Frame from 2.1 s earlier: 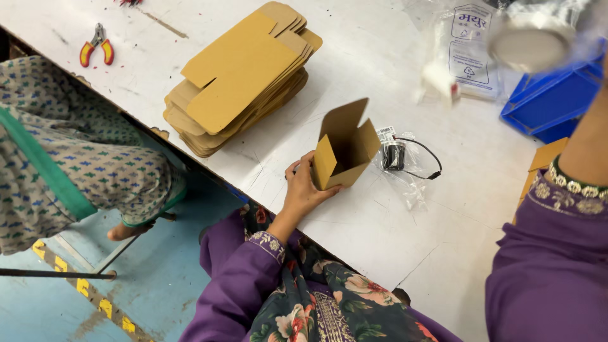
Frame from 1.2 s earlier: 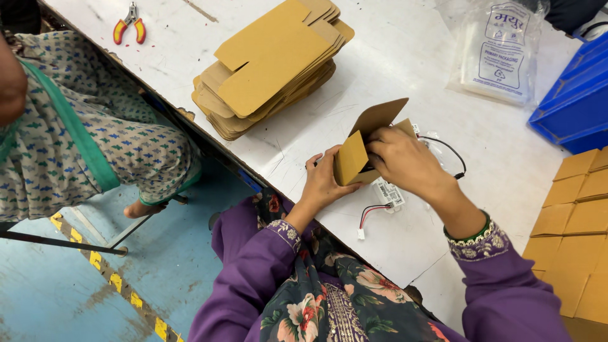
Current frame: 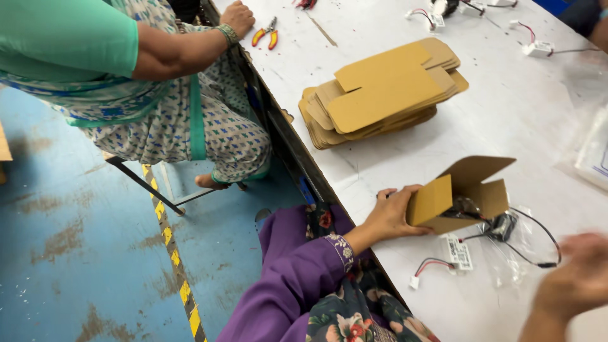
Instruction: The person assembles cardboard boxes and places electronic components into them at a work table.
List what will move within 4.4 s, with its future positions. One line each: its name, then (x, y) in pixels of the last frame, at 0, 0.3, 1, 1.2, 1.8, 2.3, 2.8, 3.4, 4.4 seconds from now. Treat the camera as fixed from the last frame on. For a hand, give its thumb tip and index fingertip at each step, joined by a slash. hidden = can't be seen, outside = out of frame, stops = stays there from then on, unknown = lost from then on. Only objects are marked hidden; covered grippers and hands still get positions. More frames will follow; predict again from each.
brown cardboard box: (456, 201) (456, 207) (444, 204) (438, 201) (435, 203) (442, 205) (433, 202) (441, 196) (435, 210)
bagged black component with wires and white driver: (464, 207) (462, 214) (450, 209) (444, 210) (440, 212) (443, 208) (432, 208) hidden hidden
left hand: (430, 237)/(421, 188) (429, 241)/(421, 194) (422, 235)/(414, 189) (422, 234)/(415, 189) (422, 238)/(416, 191) (418, 237)/(414, 192) (409, 239)/(406, 191) (438, 194)/(431, 159) (426, 200)/(432, 181)
right hand: (518, 228)/(539, 208) (454, 271)/(472, 260) (515, 249)/(555, 249) (499, 220)/(533, 206) (454, 213)/(451, 207) (453, 246)/(453, 236) (462, 200)/(453, 196) (437, 204)/(429, 195) (448, 210)/(456, 186)

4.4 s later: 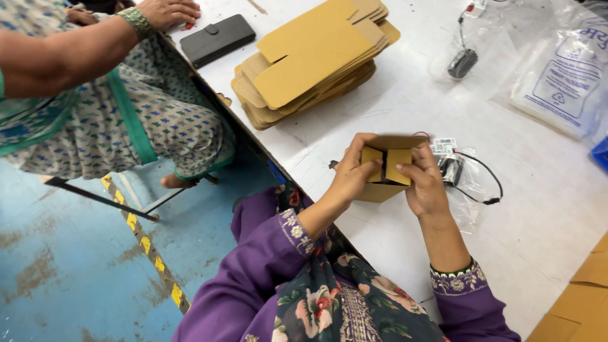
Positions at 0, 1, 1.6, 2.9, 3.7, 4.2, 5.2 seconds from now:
brown cardboard box: (387, 169) (394, 198) (400, 189) (543, 266) outside outside hidden
brown cardboard box: hidden hidden hidden (334, 48) (334, 48) (334, 48) (331, 31)
left hand: (377, 161)/(380, 141) (381, 220)/(384, 186) (390, 201)/(394, 177) (436, 262)/(433, 200) (373, 208)/(376, 195) (369, 204)/(372, 195) (325, 99)/(311, 46)
right hand: (400, 167)/(405, 140) (400, 224)/(403, 186) (402, 200)/(402, 189) (497, 271)/(562, 257) outside outside (429, 185)/(447, 167)

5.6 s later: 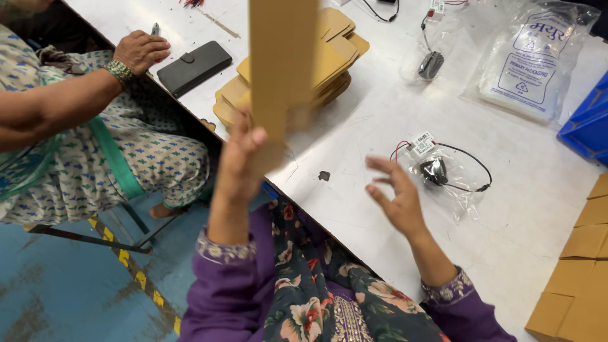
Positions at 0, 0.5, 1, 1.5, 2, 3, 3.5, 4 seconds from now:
brown cardboard box: (283, 76) (394, 138) (390, 185) (391, 209) (395, 217) (378, 213) (383, 236) (382, 187)
left hand: (264, 136)/(265, 104) (336, 173)/(323, 149) (350, 177)/(347, 161) (344, 246)/(352, 214) (351, 269)/(365, 221) (354, 261)/(363, 229) (342, 255)/(352, 241) (336, 213)/(327, 151)
right hand: (367, 185)/(371, 159) (418, 161)/(424, 137) (423, 184)/(416, 166) (428, 210)/(413, 203) (429, 218)/(412, 200) (385, 224)/(381, 181) (402, 251)/(370, 212) (377, 214)/(408, 166)

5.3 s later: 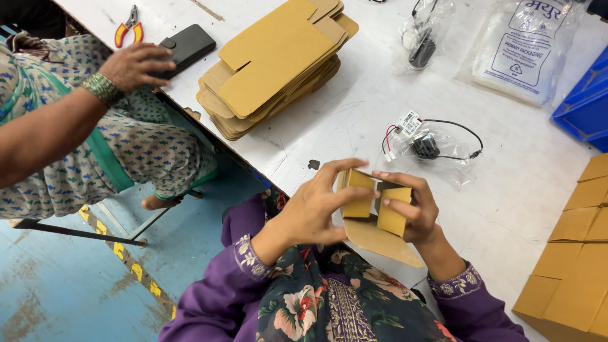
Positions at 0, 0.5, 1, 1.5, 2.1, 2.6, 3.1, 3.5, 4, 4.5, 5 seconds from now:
brown cardboard box: (376, 209) (370, 195) (364, 186) (363, 190) (357, 183) (354, 185) (354, 179) (353, 184) (376, 187) (362, 204) (357, 197)
left hand: (362, 235)/(372, 192) (375, 233)/(351, 175) (371, 201)/(364, 148) (366, 225)/(360, 155) (351, 198)/(341, 156) (343, 173)/(336, 158) (336, 168)/(321, 164) (345, 164)/(332, 153) (367, 211)/(367, 181) (352, 203)/(350, 189) (334, 195)/(337, 170)
right hand: (367, 214)/(389, 200) (356, 222)/(398, 180) (344, 210)/(397, 181) (347, 215)/(397, 168) (340, 201)/(385, 165) (339, 201)/(377, 168) (338, 199)/(377, 163) (340, 203)/(374, 168) (364, 225)/(389, 221) (350, 223)/(373, 211) (342, 223)/(360, 209)

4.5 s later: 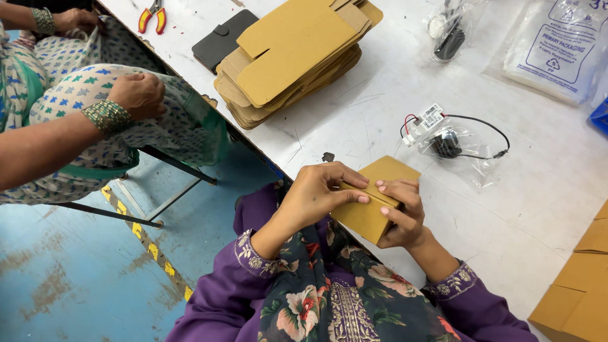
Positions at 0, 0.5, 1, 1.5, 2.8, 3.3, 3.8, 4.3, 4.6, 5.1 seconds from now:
bagged black component with wires and white driver: (446, 144) (446, 144) (446, 144) (446, 144) (475, 145) (375, 146) (384, 157) (377, 158) (363, 162) (352, 157)
brown cardboard box: (374, 199) (370, 193) (370, 172) (346, 149) (371, 151) (369, 146) (376, 146) (370, 146) (358, 149) (355, 150)
left hand: (364, 198)/(363, 183) (345, 189)/(350, 163) (330, 214)/(343, 155) (349, 180)/(321, 132) (374, 184)/(352, 144) (377, 179)/(355, 137) (375, 181)/(356, 139) (365, 183)/(348, 136) (352, 186)/(338, 139) (354, 189)/(338, 141)
right hand: (361, 219)/(385, 208) (352, 218)/(372, 206) (355, 230)/(361, 230) (396, 184)/(406, 161) (471, 153)/(501, 133) (383, 161)/(381, 134) (481, 114)/(480, 98) (390, 212)/(396, 189) (478, 154)/(515, 138) (384, 151)/(379, 146)

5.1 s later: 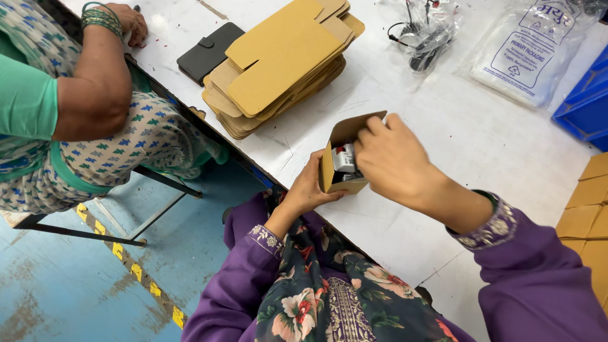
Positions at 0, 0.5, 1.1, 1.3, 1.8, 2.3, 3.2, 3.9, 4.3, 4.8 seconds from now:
bagged black component with wires and white driver: (347, 166) (353, 170) (358, 165) (362, 168) (353, 177) (362, 178) (361, 182) (360, 185) (351, 186) (349, 185)
brown cardboard box: (348, 160) (352, 165) (358, 158) (354, 160) (364, 166) (367, 166) (362, 168) (361, 174) (360, 172) (357, 176)
left hand: (347, 197)/(331, 151) (315, 170)/(310, 131) (350, 151)/(337, 128) (320, 164)/(304, 145) (344, 197)/(341, 165) (365, 217)/(354, 161) (371, 223)/(359, 190) (367, 176)/(365, 166) (346, 173)/(345, 173) (333, 174)/(331, 149)
right hand: (376, 160)/(372, 155) (443, 125)/(440, 118) (360, 155)/(378, 128) (374, 159)/(385, 131) (370, 170)/(378, 145) (373, 165)/(381, 146) (371, 174)/(385, 146) (373, 180)/(384, 145) (364, 176)/(368, 149) (362, 179)/(367, 152)

